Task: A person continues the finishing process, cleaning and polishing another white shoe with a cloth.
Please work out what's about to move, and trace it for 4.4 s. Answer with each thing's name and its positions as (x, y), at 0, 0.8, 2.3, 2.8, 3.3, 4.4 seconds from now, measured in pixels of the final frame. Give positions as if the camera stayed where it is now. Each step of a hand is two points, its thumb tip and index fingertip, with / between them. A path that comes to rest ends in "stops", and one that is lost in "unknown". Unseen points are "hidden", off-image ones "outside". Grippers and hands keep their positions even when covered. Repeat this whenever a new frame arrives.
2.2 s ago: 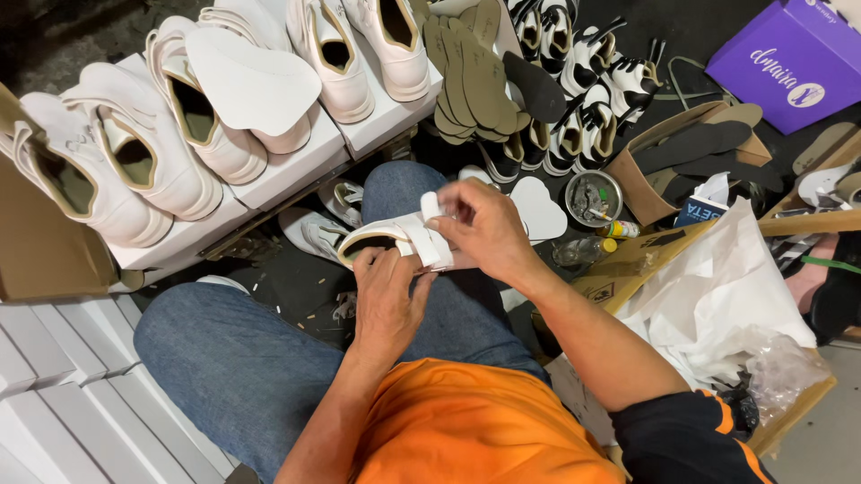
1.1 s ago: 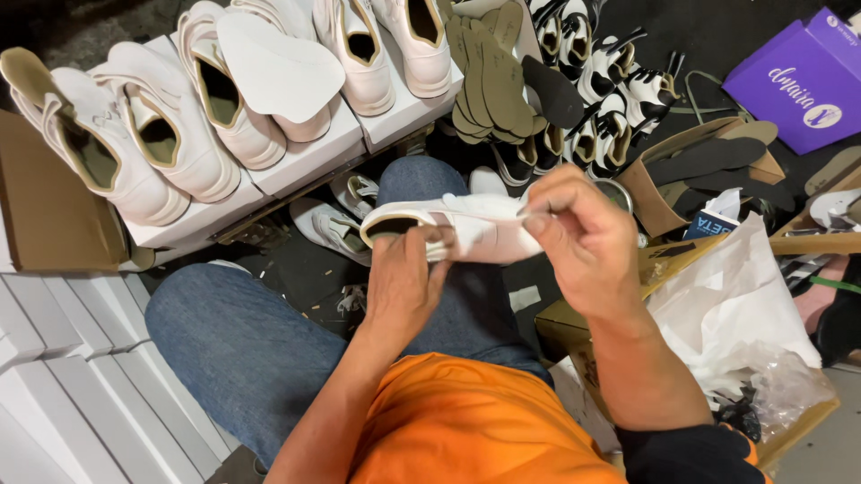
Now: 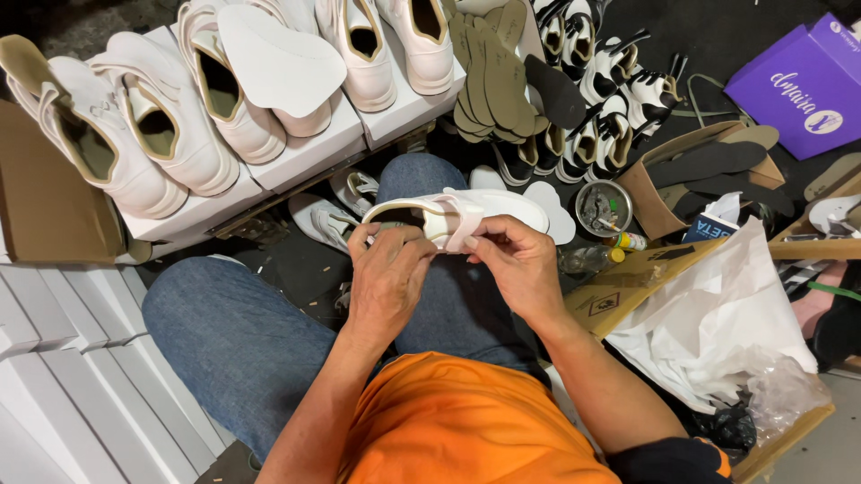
white velcro sneaker: (457, 221) (455, 221) (452, 225) (445, 232) (448, 239) (453, 252)
left hand: (432, 253)/(436, 257) (426, 255)/(432, 253) (427, 267)/(423, 241) (433, 285)/(439, 270) (424, 277)/(405, 251) (407, 268)/(375, 210)
right hand: (468, 245)/(470, 240) (469, 248)/(464, 252) (455, 235)/(468, 251) (450, 241)/(439, 233) (513, 212)/(499, 204) (520, 199)/(505, 189)

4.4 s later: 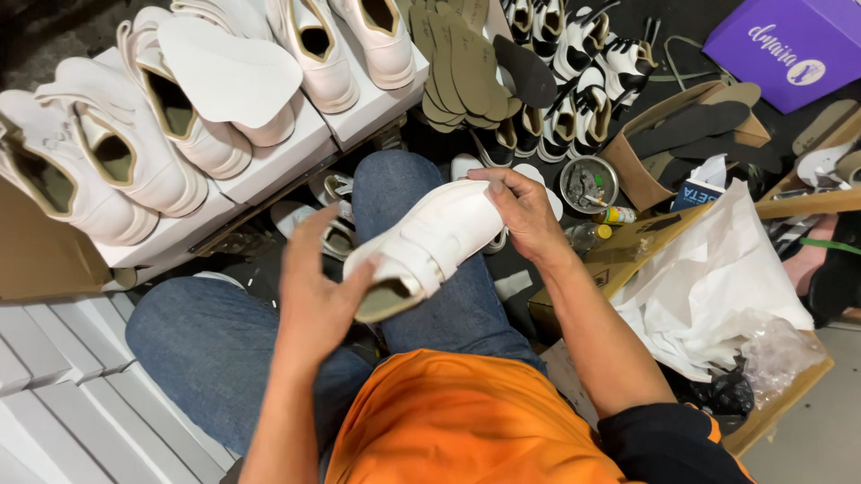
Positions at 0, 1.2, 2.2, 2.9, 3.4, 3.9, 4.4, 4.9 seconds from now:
white velcro sneaker: (430, 246) (407, 274) (475, 226) (476, 195) stops
left hand: (377, 269)/(339, 214) (371, 313)/(399, 300) (321, 326)/(316, 306) (327, 335)/(318, 313) (342, 335)/(332, 310) (346, 333)/(339, 309) (353, 326)/(345, 305) (353, 332)/(352, 320)
right hand: (490, 186)/(476, 177) (465, 228)/(449, 207) (500, 260)/(505, 234) (451, 242)/(459, 226) (478, 264)/(463, 249) (518, 233)/(514, 231) (484, 228)/(473, 212) (408, 237)/(417, 254)

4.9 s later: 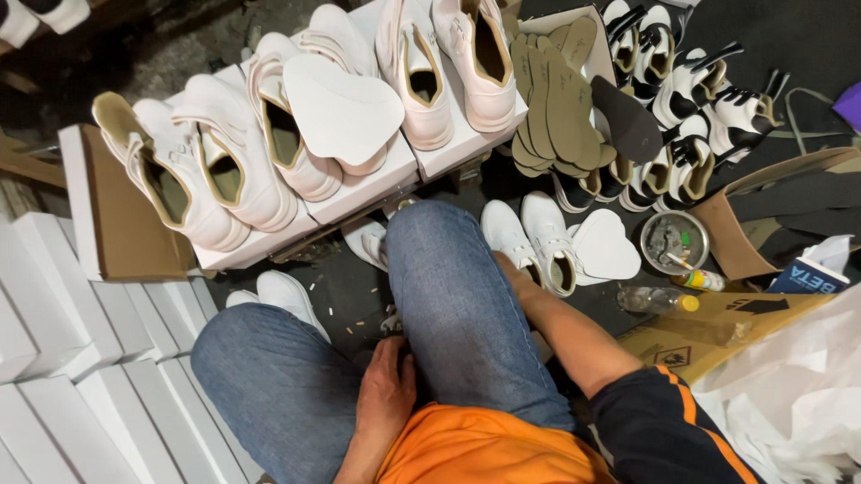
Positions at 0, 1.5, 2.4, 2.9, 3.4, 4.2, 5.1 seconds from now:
white velcro sneaker: (400, 207) (426, 331) (461, 331) (455, 332) (445, 332) (447, 328) (460, 320)
small off-white cloth: (583, 341) (583, 341) (583, 341) (583, 341) (598, 344) (686, 333) (662, 318)
left hand: (409, 366)/(410, 353) (424, 394)/(424, 339) (433, 389)/(429, 331) (418, 410)/(425, 403) (418, 378)/(426, 357) (435, 353)/(435, 325) (435, 362)/(448, 332)
right hand: (473, 272)/(480, 291) (547, 349)/(549, 331) (545, 357)/(555, 345) (545, 353)/(550, 347) (561, 356)/(554, 344) (710, 331)/(706, 328) (701, 300)/(697, 301)

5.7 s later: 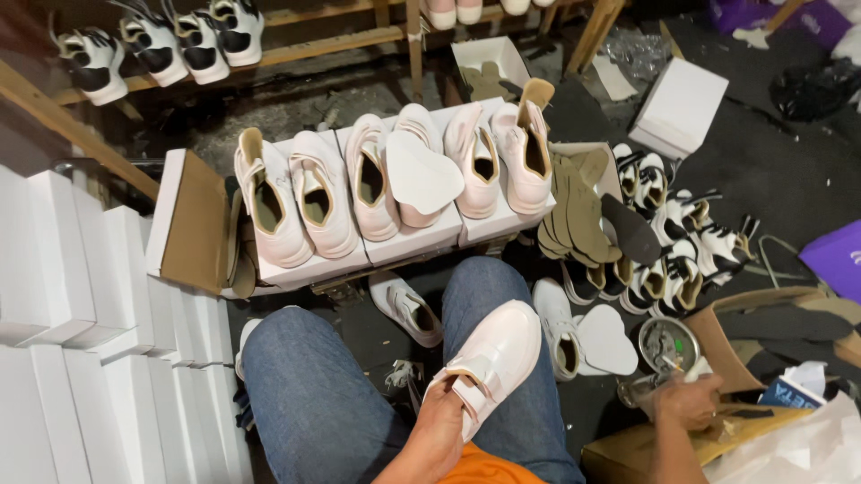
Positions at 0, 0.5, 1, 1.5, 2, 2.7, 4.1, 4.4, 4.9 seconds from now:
white velcro sneaker: (490, 363) (487, 365) (496, 370) (499, 369) (484, 354) (484, 358) (483, 373) stops
small off-white cloth: (662, 394) (718, 370) (679, 318) (699, 388) (684, 397) (538, 325) (546, 377) (545, 368) (550, 351)
clear plastic bottle with yellow cap: (646, 389) (668, 352) (672, 340) (660, 367) (637, 401) (633, 411) stops
left hand: (479, 383)/(484, 365) (482, 383)/(492, 362) (510, 407)/(505, 387) (509, 400)/(507, 369) (498, 419)/(480, 387) (472, 424)/(493, 401) (493, 428)/(489, 389) (482, 429)/(487, 398) (488, 427)/(485, 390)
right hand: (685, 380)/(704, 387) (736, 367)/(753, 370) (709, 350)/(692, 347) (726, 380)/(737, 385) (679, 391)/(686, 389) (540, 358)/(545, 341) (542, 360)/(548, 369) (547, 355)/(549, 364) (553, 344)/(554, 352)

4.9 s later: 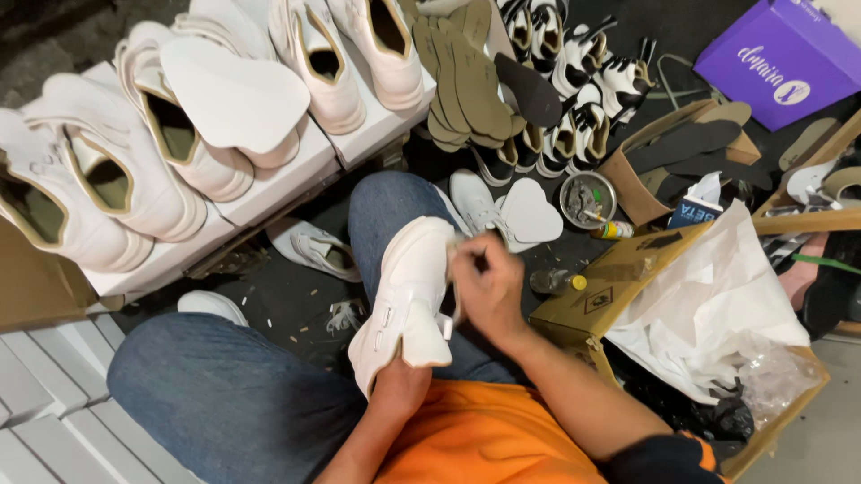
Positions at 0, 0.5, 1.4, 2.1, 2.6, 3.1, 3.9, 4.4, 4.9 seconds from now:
white velcro sneaker: (406, 300) (404, 303) (406, 300) (409, 300) (406, 295) (409, 296) (411, 302) (416, 332) (412, 335)
small off-white cloth: (455, 266) (420, 253) (422, 292) (428, 288) (419, 261) (442, 280) (414, 280) (475, 260) (448, 277)
left hand: (429, 346)/(415, 314) (428, 351)/(414, 321) (419, 334)/(412, 311) (427, 333)/(418, 302) (435, 339)/(422, 305) (436, 340)/(421, 303) (445, 351)/(427, 311) (468, 356)/(449, 323) (446, 336)/(437, 315)
right hand: (455, 258)/(459, 266) (423, 273)/(423, 273) (430, 307)/(425, 302) (437, 305)/(435, 304) (429, 277)/(422, 282) (448, 299)/(441, 297) (419, 306)/(411, 307) (477, 266)/(475, 260) (451, 312)/(444, 313)

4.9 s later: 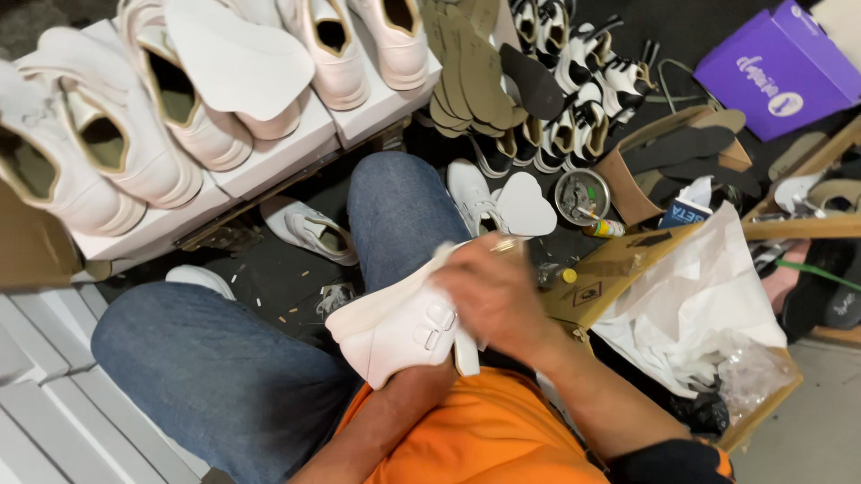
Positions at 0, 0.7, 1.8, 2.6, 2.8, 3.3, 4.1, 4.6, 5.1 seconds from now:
white velcro sneaker: (401, 319) (401, 291) (392, 256) (399, 251) (394, 255) (395, 254) (401, 250) stops
small off-white cloth: (445, 254) (483, 243) (440, 212) (432, 246) (408, 240) (418, 234) (400, 255) (378, 249) (398, 286)
left hand: (435, 321)/(427, 300) (429, 348)/(416, 310) (394, 277)/(380, 265) (391, 251)/(407, 243) (393, 260)/(409, 251) (391, 259)/(403, 247) (401, 264)/(408, 249) (407, 268)/(411, 252) (410, 270)/(413, 255)
right hand: (446, 289)/(438, 290) (483, 240)/(482, 233) (433, 239)/(424, 232) (431, 271)/(421, 269) (401, 235)/(398, 243) (420, 235)/(412, 243) (402, 272)/(391, 271) (386, 266)/(368, 263) (403, 303)/(388, 299)

